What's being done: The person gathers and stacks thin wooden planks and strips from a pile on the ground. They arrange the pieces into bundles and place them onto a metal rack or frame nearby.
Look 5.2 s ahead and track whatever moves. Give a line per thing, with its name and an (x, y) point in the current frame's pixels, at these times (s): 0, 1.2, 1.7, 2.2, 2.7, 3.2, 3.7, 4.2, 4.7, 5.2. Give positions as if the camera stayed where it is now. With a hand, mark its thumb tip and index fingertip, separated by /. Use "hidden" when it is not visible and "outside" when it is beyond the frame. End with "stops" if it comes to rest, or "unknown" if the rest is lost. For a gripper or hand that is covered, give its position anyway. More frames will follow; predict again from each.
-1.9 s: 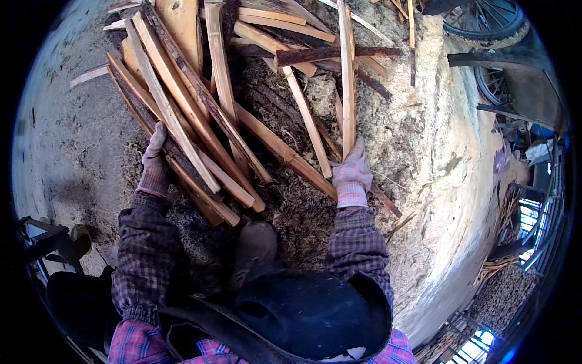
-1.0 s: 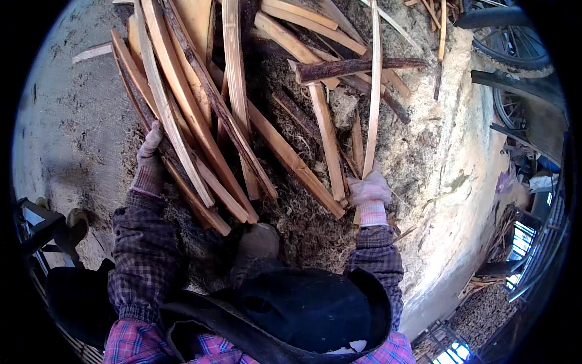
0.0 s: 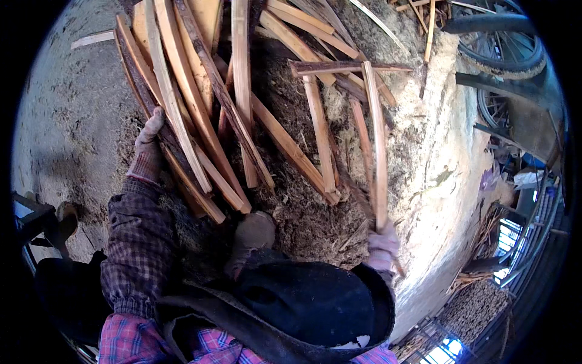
large bundle of wooden planks and strips: (184, 100) (181, 93) (178, 99) (193, 102) (178, 111) (179, 107) (185, 95) (158, 118) (169, 115) (169, 116)
handful of thin pale wood strips: (377, 150) (451, 109) (202, 62) (201, 97) (182, 106) (175, 103) (175, 87) (140, 110) (149, 106) (154, 108)
dark bark-covered strip: (350, 67) (350, 67) (350, 67) (350, 67) (371, 90) (311, 31) (303, 16) (226, 54) (356, 44) (342, 55)
short yellowish plank: (296, 47) (296, 47) (296, 47) (296, 47) (296, 47) (296, 47) (293, 37) (222, 90) (228, 98) (228, 98)
handful of long rough planks: hidden (319, 19) (319, 19) (319, 19) (319, 19) (319, 19) (319, 19) (319, 19) (309, 33) (293, 28)
left hand: (155, 110)/(169, 109) (155, 108)/(172, 109) (144, 111)/(169, 110) (161, 99)/(177, 101) (142, 104)/(158, 103) (149, 104)/(163, 103) (152, 100)/(171, 97) (122, 127)/(136, 112) (138, 130)/(151, 126) (139, 122)/(149, 117)
right hand: (368, 227)/(380, 218) (382, 145)/(399, 152) (206, 116)/(260, 89) (368, 43)/(390, 71) (390, 82)/(385, 76) (311, 62)/(349, 34) (314, 73)/(341, 54) (237, 130)/(270, 107) (350, 71)/(368, 52) (325, 98)/(344, 72)

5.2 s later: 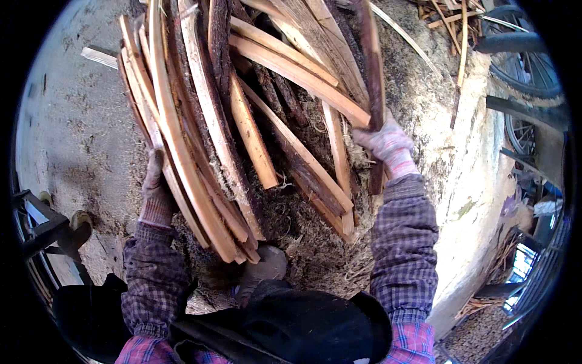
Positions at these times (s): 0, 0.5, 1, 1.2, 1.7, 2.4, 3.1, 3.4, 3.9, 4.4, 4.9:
large bundle of wooden planks and strips: (186, 141) (183, 128) (182, 134) (187, 132) (180, 132) (222, 127) (217, 134) (225, 128) (233, 126) (240, 125) (248, 125)
dark bark-covered strip: (376, 86) (383, 98) (386, 194) (408, 221) (220, 96) (262, 110) (242, 127) (255, 126) (259, 124) (263, 119) (268, 114)
handful of long rough planks: (323, 50) (338, 66) (368, 187) (400, 240) (183, 80) (218, 108) (204, 118) (210, 100) (217, 102) (223, 98) (229, 95)
wide bark-covered slab: hidden hidden outside outside outside outside (301, 8) outside (334, 67) (335, 73) (336, 79)
left hand: (153, 149)/(167, 139) (152, 145)/(171, 132) (145, 143)/(166, 129) (151, 140)/(173, 127) (142, 148)/(167, 130) (174, 173)/(190, 161) (173, 173)/(183, 163) (171, 156)/(195, 152) (163, 140)/(187, 134) unknown
right hand: (355, 130)/(376, 100) (367, 172)/(397, 133) (358, 272)/(358, 252) (354, 286)/(362, 266) (226, 156)/(275, 103) outside (299, 7)/outside (334, 4)/outside (358, 116)/(368, 105) unknown

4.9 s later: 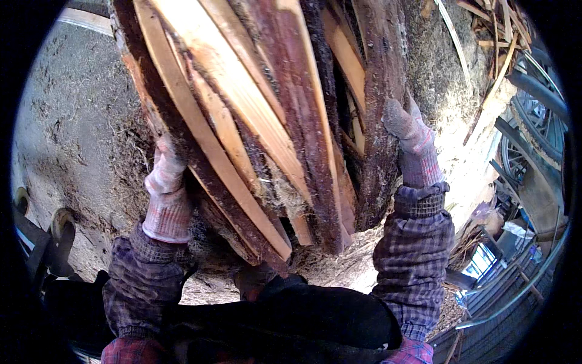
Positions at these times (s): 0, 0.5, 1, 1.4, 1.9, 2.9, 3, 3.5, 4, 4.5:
large bundle of wooden planks and strips: (270, 113) (283, 116) (226, 110) (221, 71) (189, 81) (182, 121) (174, 128) (200, 108) (181, 133) (219, 137)
dark bark-covered strip: (322, 113) (341, 116) (270, 105) (271, 74) (211, 80) hidden hidden hidden hidden hidden
handful of long rough planks: (267, 73) (285, 74) (215, 50) (222, 22) (163, 42) hidden hidden hidden hidden hidden
wide bark-covered slab: (385, 77) (390, 93) (338, 72) (343, 57) (279, 58) (252, 72) (245, 83) (282, 77) (268, 80) (313, 97)

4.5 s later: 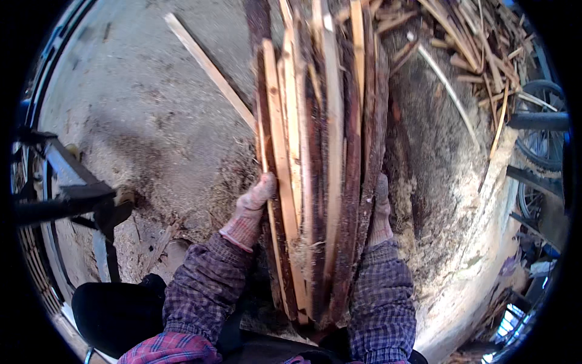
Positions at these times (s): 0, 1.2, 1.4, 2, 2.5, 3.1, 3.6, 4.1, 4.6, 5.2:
large bundle of wooden planks and strips: (318, 168) (386, 330) outside hidden hidden hidden (69, 240) (66, 235) stops
wide bark-covered slab: (376, 155) (447, 307) (469, 337) hidden hidden hidden (63, 199) (63, 216) stops
left hand: (264, 173)/(283, 171) (319, 350)/(333, 319) outside unknown
right hand: (382, 178)/(358, 170) (471, 276)/(446, 261) (496, 318)/(473, 304) unknown

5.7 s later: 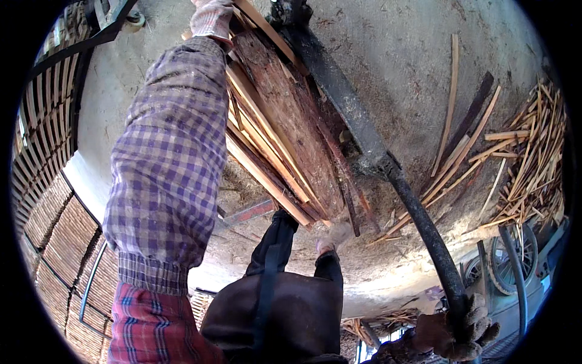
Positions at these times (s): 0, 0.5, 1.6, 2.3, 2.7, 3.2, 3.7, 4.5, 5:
small bunch of bark-edged strips: (264, 27) (269, 40) (194, 22) (54, 264) hidden (254, 125) (293, 145) stops
reddish-brown wood strip: hidden hidden (141, 80) (141, 80) (141, 80) (141, 80) (235, 37) (173, 10) (114, 137)
left hand: outside outside (139, 0)/(140, 0) unknown
right hand: (472, 356)/(489, 334) (473, 360)/(490, 334) (468, 310)/(492, 285) (480, 297)/(493, 281) (486, 277)/(493, 258) (469, 303)/(483, 277) (473, 339)/(489, 313) (468, 311)/(479, 300) (477, 309)/(473, 289)

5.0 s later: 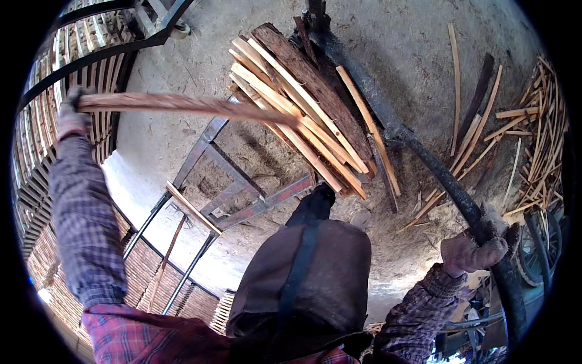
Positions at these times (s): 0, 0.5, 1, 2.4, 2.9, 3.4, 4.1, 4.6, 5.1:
reddish-brown wood strip: (186, 105) (316, 129) (316, 129) hidden hidden hidden hidden hidden hidden
short bark-edged stick: (306, 41) (311, 50) (317, 60) (319, 140) stops
pair of thin strips, one pale and one dark: (374, 134) (374, 134) (374, 134) (374, 134) (395, 161) (404, 186) (349, 110) stops
left hand: (81, 91)/(86, 87) (297, 35)/(284, 15) (307, 18)/(297, 13) (302, 190)/(293, 180) (347, 240)/(340, 231) (344, 236)/(338, 225) (319, 233)/(313, 222) (327, 281)/(315, 274) (341, 269)/(339, 269)
right hand: (496, 241)/(488, 222) (484, 245)/(492, 237) (496, 255)/(500, 236) (389, 180)/(425, 163) (401, 199)/(408, 183) (408, 237)/(416, 219) (397, 224)/(406, 210) (410, 295)/(407, 294) (400, 303)/(394, 307)

